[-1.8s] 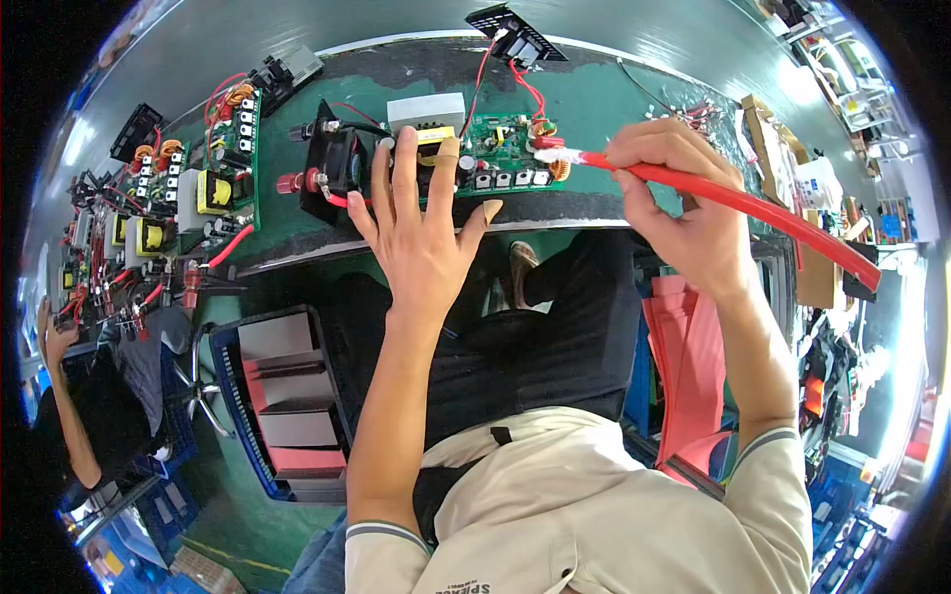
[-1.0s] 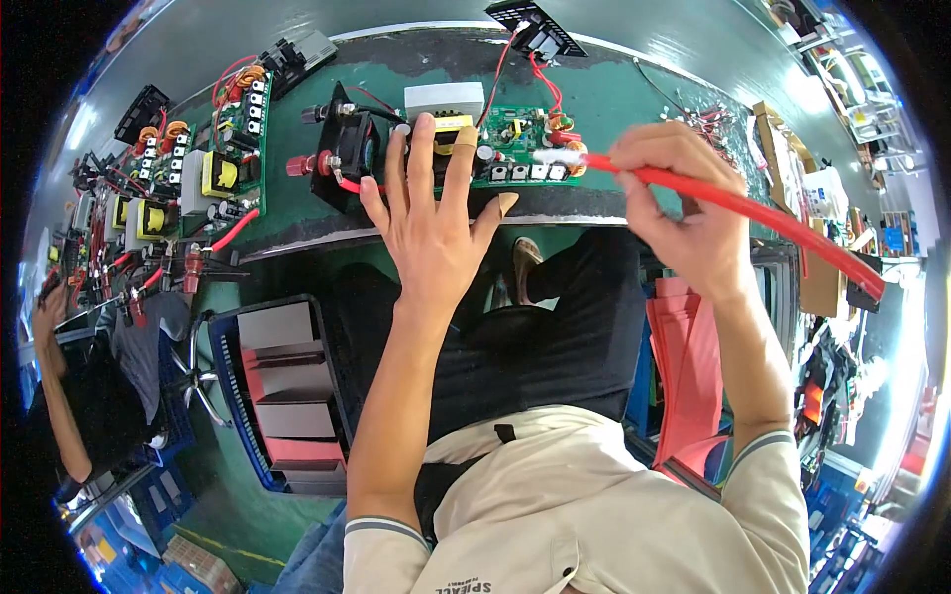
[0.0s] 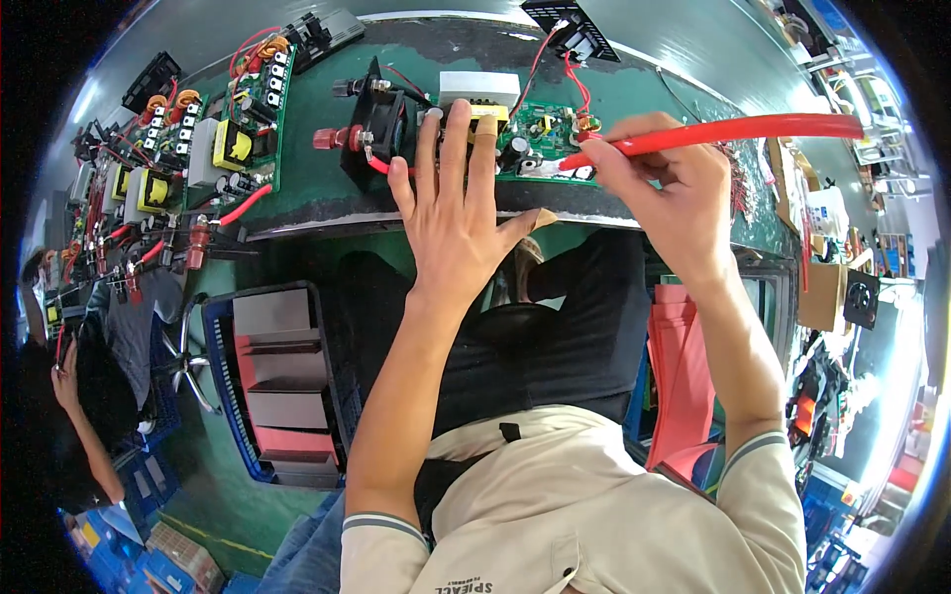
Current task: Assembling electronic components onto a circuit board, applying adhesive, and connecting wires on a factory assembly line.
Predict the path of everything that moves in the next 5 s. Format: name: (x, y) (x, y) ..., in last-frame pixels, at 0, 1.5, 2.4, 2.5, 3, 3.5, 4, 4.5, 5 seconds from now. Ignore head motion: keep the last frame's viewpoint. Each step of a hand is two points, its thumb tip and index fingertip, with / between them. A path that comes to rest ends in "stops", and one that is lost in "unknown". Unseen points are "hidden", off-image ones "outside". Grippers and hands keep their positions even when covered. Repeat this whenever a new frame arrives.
green inverter circuit board assembly: (493, 137) (493, 137) (493, 137) (475, 134) (515, 98) outside outside outside hidden
long red paste applicator stick: (698, 134) (805, 202) (770, 260) (760, 256) (749, 246) (737, 256) (762, 265) (776, 234) (787, 246)
left hand: (535, 212)/(489, 125) (548, 202)/(479, 112) (398, 136)/(337, 96) (392, 151)/(325, 94) (408, 97)/(362, 56) (330, 20)/outside outside outside (341, 73)/(353, 16)
right hand: (592, 153)/(609, 142) (756, 166)/(767, 150) (780, 239)/(780, 222) (772, 229)/(767, 223) (767, 252)/(775, 217) (754, 246)/(761, 221) (777, 245)/(783, 240) (782, 210)/(790, 208) (799, 223)/(797, 220)

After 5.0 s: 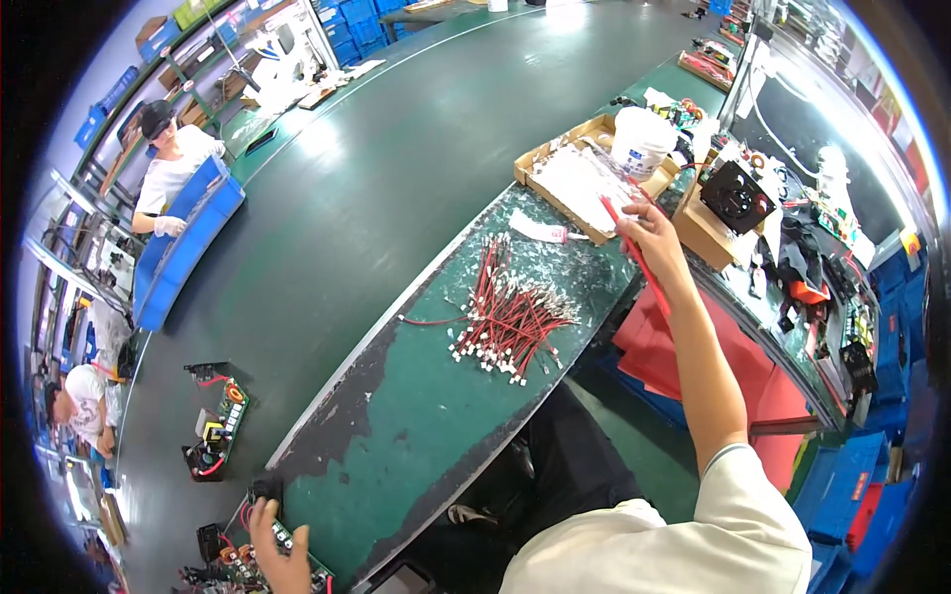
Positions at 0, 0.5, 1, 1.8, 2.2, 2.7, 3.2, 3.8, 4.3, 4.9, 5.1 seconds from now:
long red paste applicator stick: (635, 252) (547, 313) (539, 280) (613, 220) (553, 238) (535, 233) (515, 200) (524, 168) (522, 192) stops
white adhesive tube: (539, 229) (539, 229) (539, 229) (535, 238) (527, 244) stops
black socket end panel: (267, 492) (267, 492) (267, 492) (267, 492) (267, 492) (267, 492) (267, 492) (267, 492) (267, 492) (267, 492) (293, 453)
left hand: (301, 533)/(271, 505) (560, 419)/(548, 396) (499, 408)/(493, 381) (505, 224)/(493, 216) (516, 234)/(511, 236) (477, 263)/(466, 236) (468, 510)/(454, 484) (553, 559)/(551, 531) (304, 556)/(265, 546) (302, 569)/(260, 548) (315, 574)/(261, 536)
right hand: (621, 223)/(621, 214) (540, 318)/(535, 308) (546, 298)/(528, 273) (603, 218)/(594, 200) (555, 275)/(543, 253) (534, 248)/(529, 224) (511, 206)/(513, 197) (538, 181)/(540, 152) (421, 393)/(406, 374) (412, 380)/(397, 358) (414, 369)/(399, 354)

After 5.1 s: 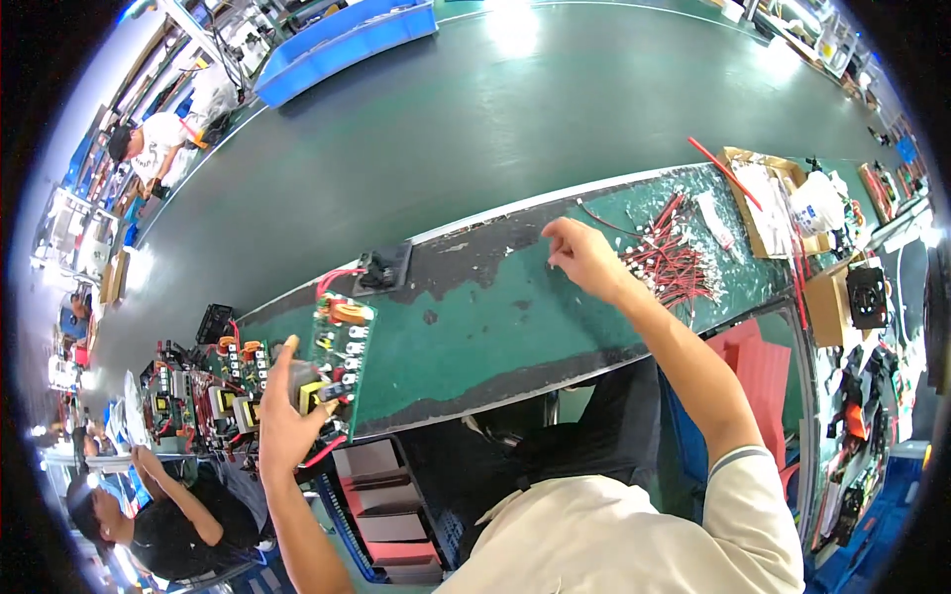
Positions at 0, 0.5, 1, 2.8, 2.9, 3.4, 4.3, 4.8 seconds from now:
green inverter circuit board assembly: (327, 379) (422, 372) (410, 382) (384, 394) (384, 394) (410, 379) (457, 370) (457, 370)
black socket end panel: (383, 267) (505, 282) (533, 302) (479, 328) (499, 321) (536, 308) (587, 314) (587, 314)
left hand: (324, 404)/(293, 336) (401, 400)/(409, 329) (397, 403)/(410, 341) (347, 431)/(390, 342) (456, 451)/(469, 355) (346, 411)/(324, 393) (439, 460)/(429, 413) (404, 350)/(395, 334)
right hand: (555, 255)/(548, 233) (660, 203)/(625, 196) (635, 246)/(597, 240) (453, 384)/(447, 300) (474, 307)/(458, 248) (542, 309)/(554, 263) (522, 397)/(500, 378) (725, 230)/(731, 220)

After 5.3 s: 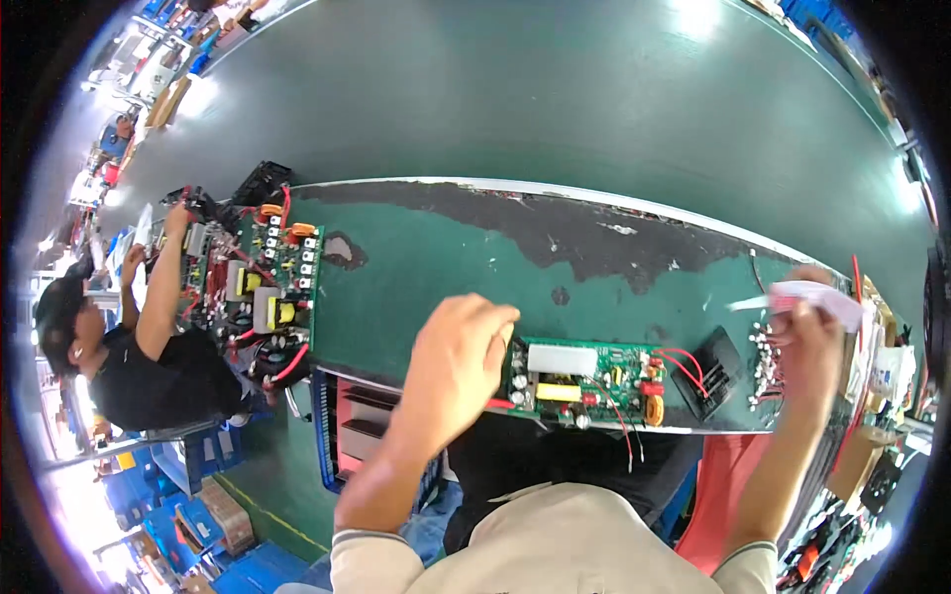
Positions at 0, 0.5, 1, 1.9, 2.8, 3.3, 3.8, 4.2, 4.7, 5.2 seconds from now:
green inverter circuit board assembly: (571, 383) (570, 383) (566, 393) (574, 419) (560, 359) stops
white adhesive tube: (814, 301) (578, 272) (589, 276) (527, 310) (608, 284) (496, 337) (492, 354) (495, 350) (488, 347) (514, 322)
left hand: (503, 330)/(507, 312) (504, 377)/(507, 333) (495, 372)/(496, 346) (489, 412)/(498, 402) (496, 310)/(500, 252) (426, 304)/(410, 285) stops
right hand: (801, 289)/(793, 270) (578, 288)/(559, 289) (583, 282)/(562, 288) (540, 316)/(522, 314) (627, 276)/(608, 260) (549, 310)/(522, 289) (558, 316)/(518, 298) (568, 314)/(523, 295) (551, 306)/(525, 292) (558, 291)/(556, 273)

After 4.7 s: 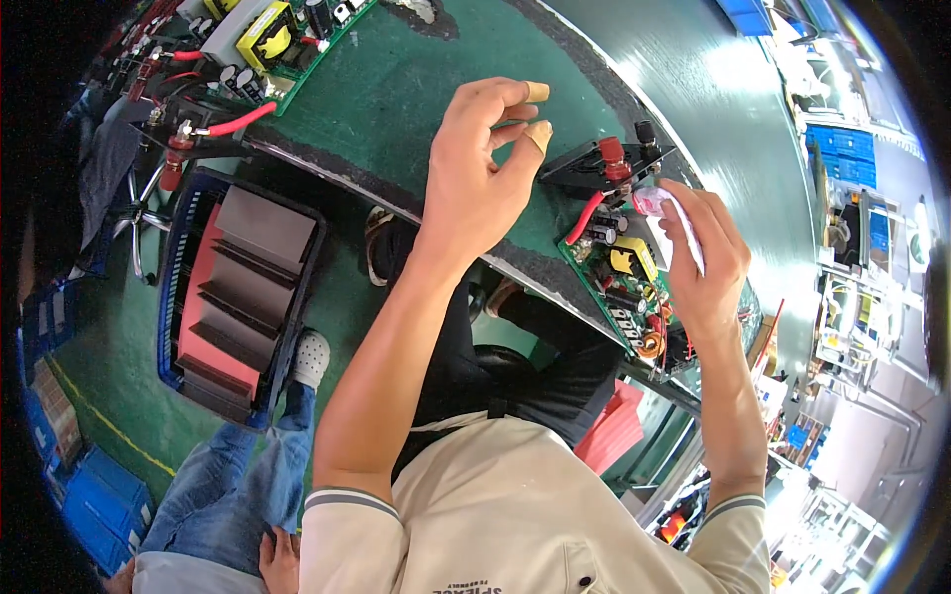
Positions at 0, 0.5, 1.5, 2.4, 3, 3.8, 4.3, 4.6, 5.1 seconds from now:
green inverter circuit board assembly: (630, 264) (630, 264) (595, 255) (606, 270) stops
white adhesive tube: (669, 218) (690, 208) (779, 329) (764, 347) stops
black socket end panel: (679, 347) (679, 347) (679, 347) (691, 324) (723, 320) (697, 309) (679, 291) (714, 292) (728, 281)
left hand: (540, 130)/(538, 93) (538, 132)/(541, 100) (576, 147)/(548, 113) (590, 213)/(564, 159) (687, 300)/(696, 283) (665, 291)/(671, 279) (679, 292)/(687, 282) (683, 285)/(692, 275) (692, 286)/(703, 277)
right hand: (670, 211)/(666, 185) (678, 202)/(671, 185) (777, 326)/(774, 326) (670, 348)/(712, 302) (696, 308)/(685, 294) (685, 326)/(701, 325) (665, 313)/(691, 309) (682, 311)/(696, 306) (694, 310)/(721, 283)

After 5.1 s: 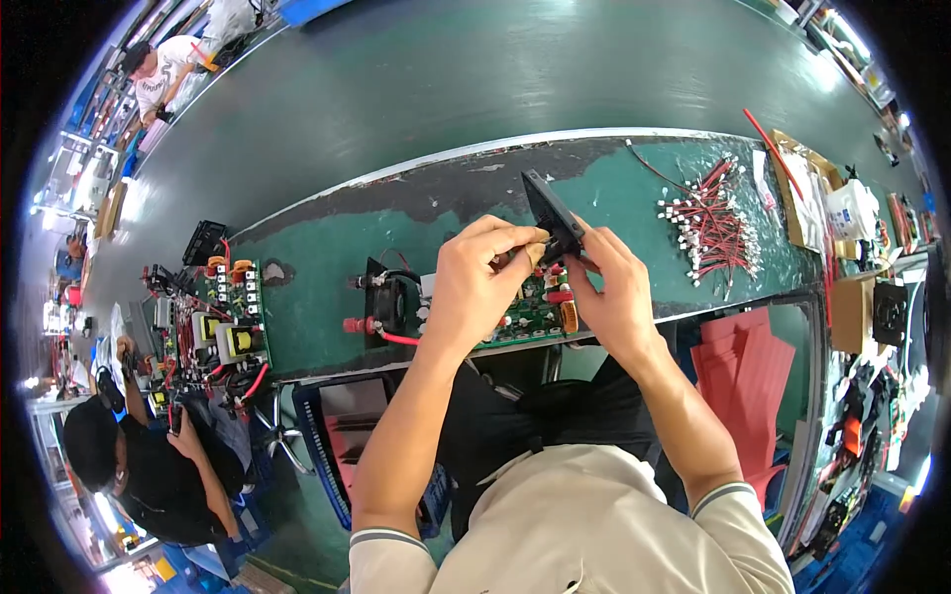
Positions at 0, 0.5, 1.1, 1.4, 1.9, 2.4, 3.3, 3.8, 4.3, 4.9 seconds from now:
green inverter circuit board assembly: (478, 307) (478, 307) (478, 307) (478, 307) (478, 307) (478, 307) (478, 307) (478, 307) (469, 305) (489, 278)
black socket end panel: (553, 217) (548, 213) (549, 221) (553, 218) (564, 228) (552, 227) (562, 227) (555, 229) (575, 239) (601, 222)
left hand: (536, 254)/(542, 234) (528, 249)/(532, 236) (520, 250)/(525, 241) (530, 247)/(535, 237) (524, 286)/(538, 269) (521, 271)/(530, 254) (537, 257)/(547, 242) (529, 257)/(533, 239) (424, 361)/(346, 310) (517, 320)/(475, 210)
right hand: (576, 262)/(567, 217) (570, 259)/(561, 220) (564, 276)/(555, 225) (572, 263)/(576, 212) (545, 289)/(551, 279) (559, 271)/(562, 223) (566, 266)/(566, 240) (563, 264)/(564, 228) (568, 337)/(602, 257) (573, 298)/(595, 238)

